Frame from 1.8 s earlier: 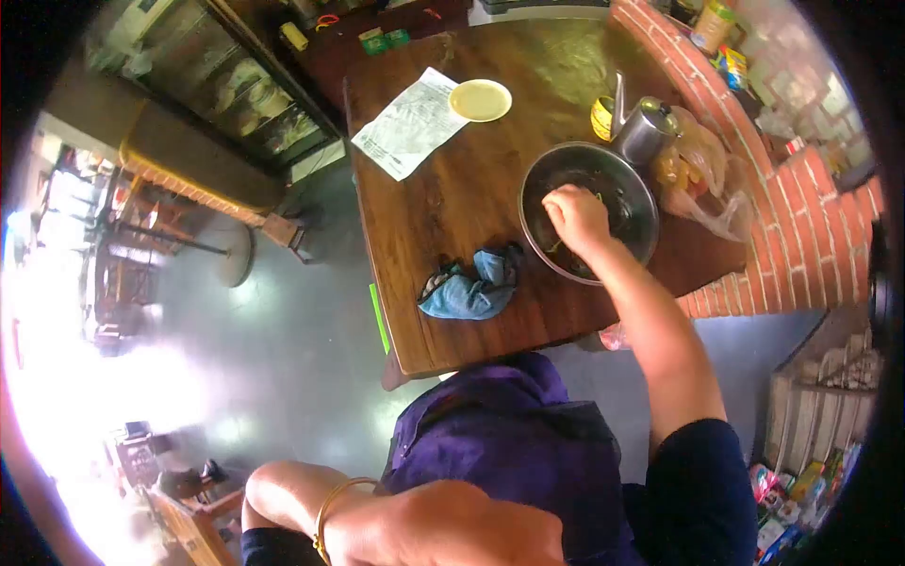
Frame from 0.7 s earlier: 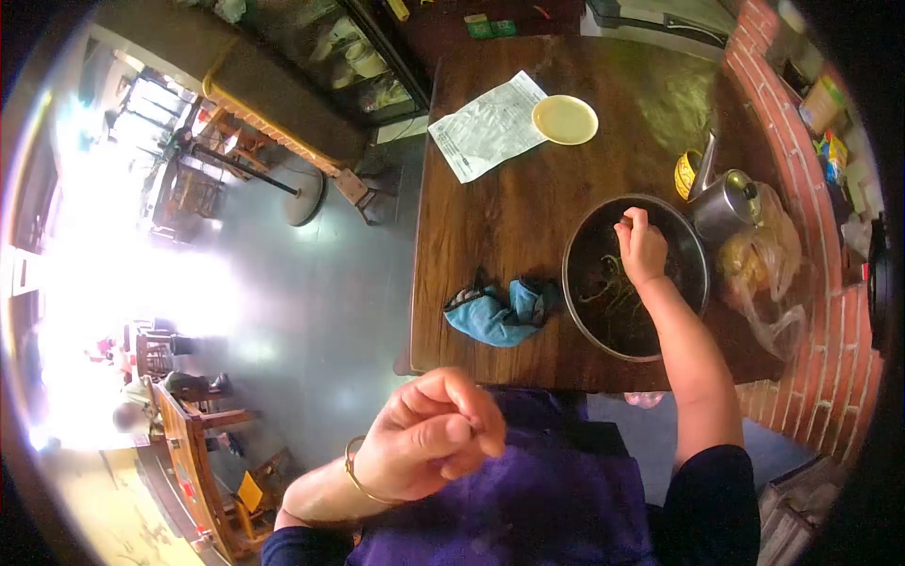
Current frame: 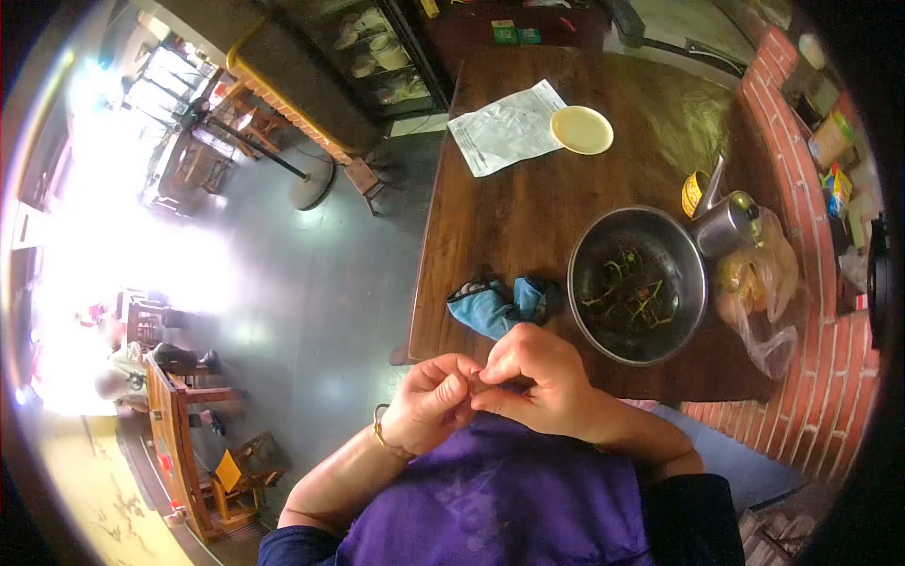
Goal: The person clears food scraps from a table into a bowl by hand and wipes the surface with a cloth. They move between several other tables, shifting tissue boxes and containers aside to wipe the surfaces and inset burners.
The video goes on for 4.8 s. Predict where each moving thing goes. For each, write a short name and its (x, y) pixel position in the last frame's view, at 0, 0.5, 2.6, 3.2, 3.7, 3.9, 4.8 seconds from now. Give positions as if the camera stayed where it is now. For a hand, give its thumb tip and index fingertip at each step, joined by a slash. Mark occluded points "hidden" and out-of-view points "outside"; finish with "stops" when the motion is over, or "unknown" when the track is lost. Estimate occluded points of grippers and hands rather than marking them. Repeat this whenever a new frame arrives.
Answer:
blue cleaning cloth: (498, 307) (485, 306) (313, 281) (217, 254) (216, 226) (216, 218) (163, 236)
left hand: (457, 372)/(480, 371) (390, 520)/(430, 504) (258, 436)/(267, 442) (217, 369)/(223, 375) unknown
right hand: (475, 403)/(490, 381) (468, 335)/(458, 314) (290, 282)/(296, 273) (203, 256)/(208, 250) unknown

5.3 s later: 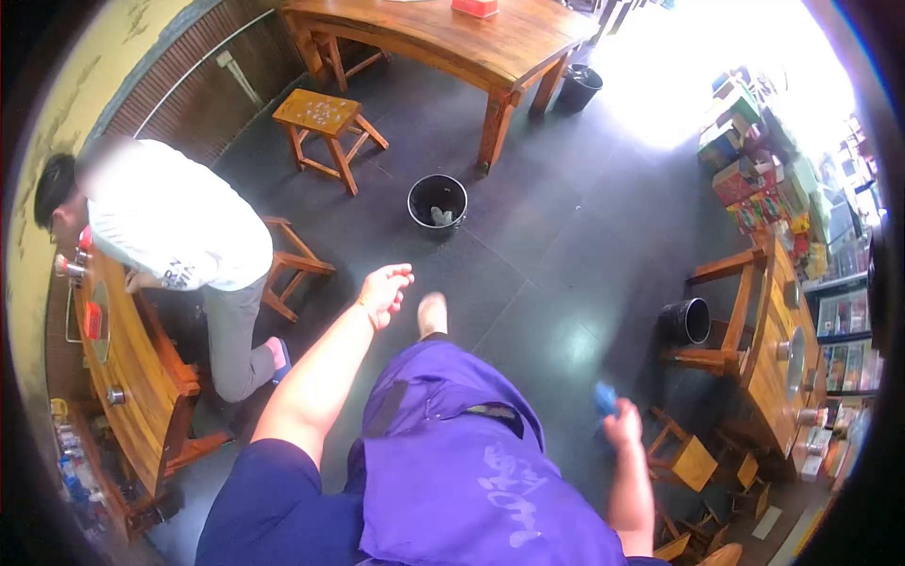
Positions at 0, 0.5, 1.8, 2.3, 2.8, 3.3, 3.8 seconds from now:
blue cleaning cloth: (607, 400) (593, 193) (561, 4) outside outside outside outside
left hand: (406, 281)/(411, 270) (408, 193)/(403, 191) (498, 72)/(482, 81) (500, 48)/(494, 60) (511, 39)/(479, 41) (514, 38)/(480, 38) (521, 38)/(487, 37)
right hand: (608, 420)/(616, 406) (603, 181)/(601, 177) (564, 11)/(559, 7) outside outside outside outside

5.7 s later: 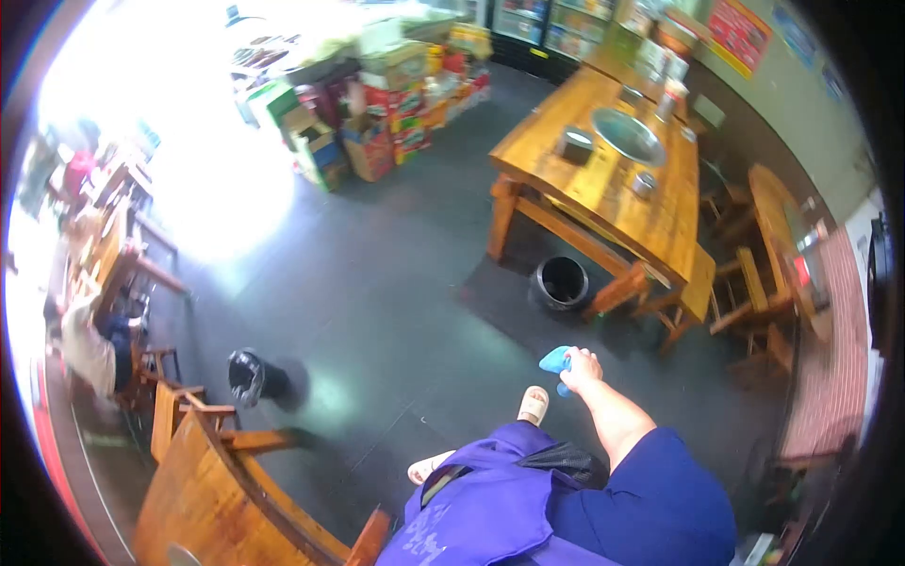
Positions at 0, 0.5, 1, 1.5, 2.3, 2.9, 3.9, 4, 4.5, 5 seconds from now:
blue cleaning cloth: (557, 364) (672, 322) (665, 225) (679, 199) (612, 127) (567, 105) (577, 164) (609, 176) (663, 195) (690, 218)
black tissue box: (575, 144) (575, 144) (575, 144) (576, 146) (578, 143) (572, 155) (549, 118) (562, 128) (609, 155) (610, 154)
left hand: (338, 560)/(317, 557) (464, 388)/(451, 372) (548, 223)/(540, 211) (577, 140)/(576, 121) (580, 142)/(582, 122) (571, 151)/(571, 130) (561, 106)/(549, 112) (572, 118)/(558, 114) (608, 159)/(609, 130) (602, 212)/(598, 208)
right hand: (571, 378)/(577, 362) (680, 321)/(679, 312) (652, 225)/(660, 216) (675, 191)/(685, 192) (614, 131)/(608, 122) (565, 110)/(561, 103) (585, 173)/(575, 163) (615, 188)/(608, 176) (664, 198)/(663, 187) (692, 229)/(697, 220)

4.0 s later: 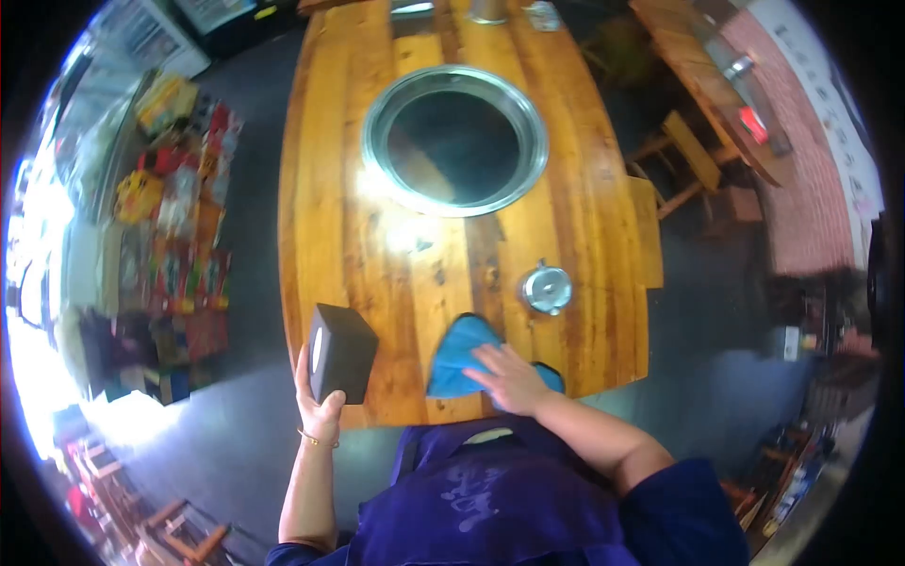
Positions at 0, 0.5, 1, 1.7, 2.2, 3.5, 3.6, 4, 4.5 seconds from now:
blue cleaning cloth: (474, 359) (580, 287) (634, 284) (626, 447) (647, 468) (774, 272) (785, 240) (788, 135) (717, 71)
black tissue box: (341, 354) (446, 266) (446, 263) (446, 263) (446, 263) (446, 263) (446, 263) (446, 263) hidden
small lidded metal container: (546, 289) (521, 266) (516, 260) (516, 260) (516, 260) (516, 260) (516, 260) hidden hidden
left hand: (345, 394)/(313, 348) (453, 321)/(419, 259) (495, 442)/(486, 435) (434, 531)/(431, 528) (470, 522)/(466, 518) (712, 273)/(702, 273) (714, 249)/(704, 247) (693, 216)/(686, 219) (673, 140)/(667, 141)
right hand: (495, 386)/(473, 369) (582, 294)/(574, 266) (641, 303)/(645, 276) (630, 454)/(633, 433) (659, 466)/(667, 444) (778, 276)/(776, 273) (788, 244)/(787, 241) (785, 136)/(788, 133) (717, 77)/(715, 69)

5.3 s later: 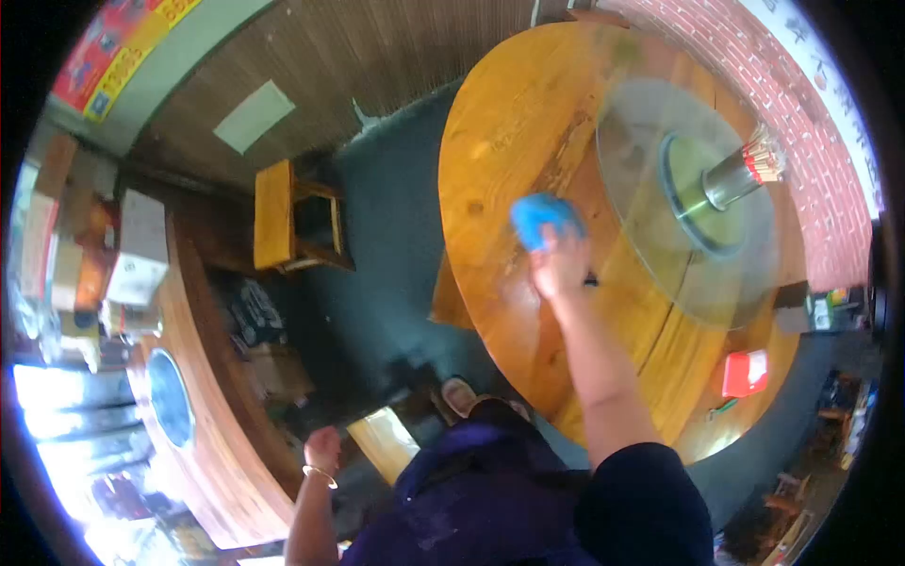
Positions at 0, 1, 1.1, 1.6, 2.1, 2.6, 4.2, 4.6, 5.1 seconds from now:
blue cleaning cloth: (547, 226) (482, 133) (494, 108) (584, 216) (583, 67) (629, 54) (598, 87) (556, 28) (391, 163)
left hand: (337, 435)/(335, 431) (268, 281)/(267, 284) (263, 245)/(263, 246) (257, 162)/(255, 166) (382, 44)/(378, 46) (595, 9)/(599, 7) (506, 9)/(500, 6) (530, 15)/(525, 10) (463, 58)/(464, 56)
right hand: (542, 252)/(550, 227) (469, 148)/(480, 129) (477, 116)/(494, 103) (566, 213)/(579, 222) (568, 66)/(577, 64) (614, 47)/(631, 52) (591, 81)/(591, 86) (538, 26)/(553, 25) (377, 147)/(381, 162)

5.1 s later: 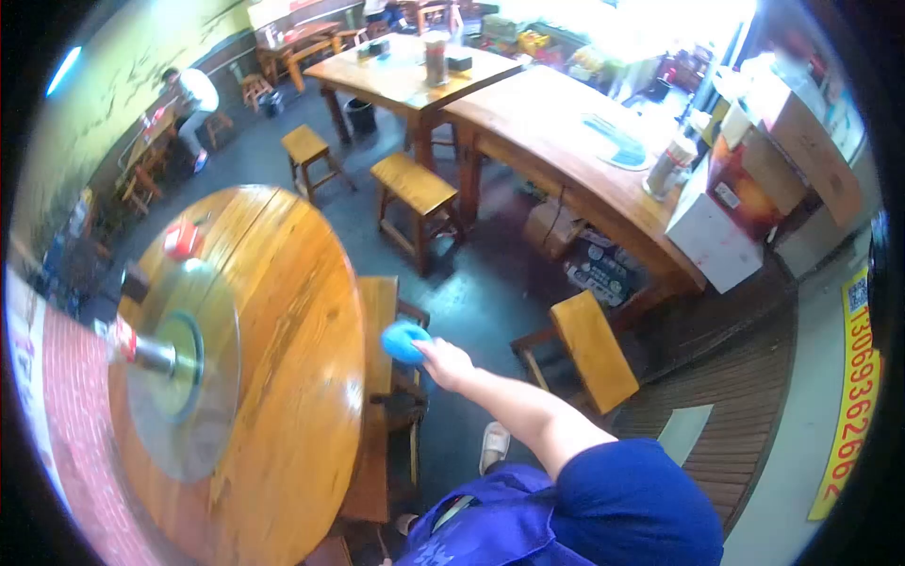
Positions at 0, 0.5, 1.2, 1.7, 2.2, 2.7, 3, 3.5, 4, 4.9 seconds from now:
blue cleaning cloth: (406, 342) (574, 321) (625, 129) (632, 121) (636, 132) (550, 67) (515, 71) (549, 81) (521, 70) (510, 115)
left hand: (378, 530)/(380, 535) (410, 402)/(408, 408) (439, 153)/(436, 157) (452, 109)/(447, 125) (456, 106)/(457, 124) (453, 104)/(454, 122) (450, 108)/(451, 124) (451, 107)/(452, 123) (452, 104)/(455, 118) (466, 113)/(465, 118)
right hand: (429, 365)/(420, 347) (580, 328)/(582, 316) (610, 139)/(623, 131) (621, 123)/(628, 122) (631, 138)/(636, 135) (546, 70)/(548, 67) (510, 76)/(509, 70) (553, 87)/(552, 86) (520, 70)/(521, 71) (518, 120)/(515, 119)

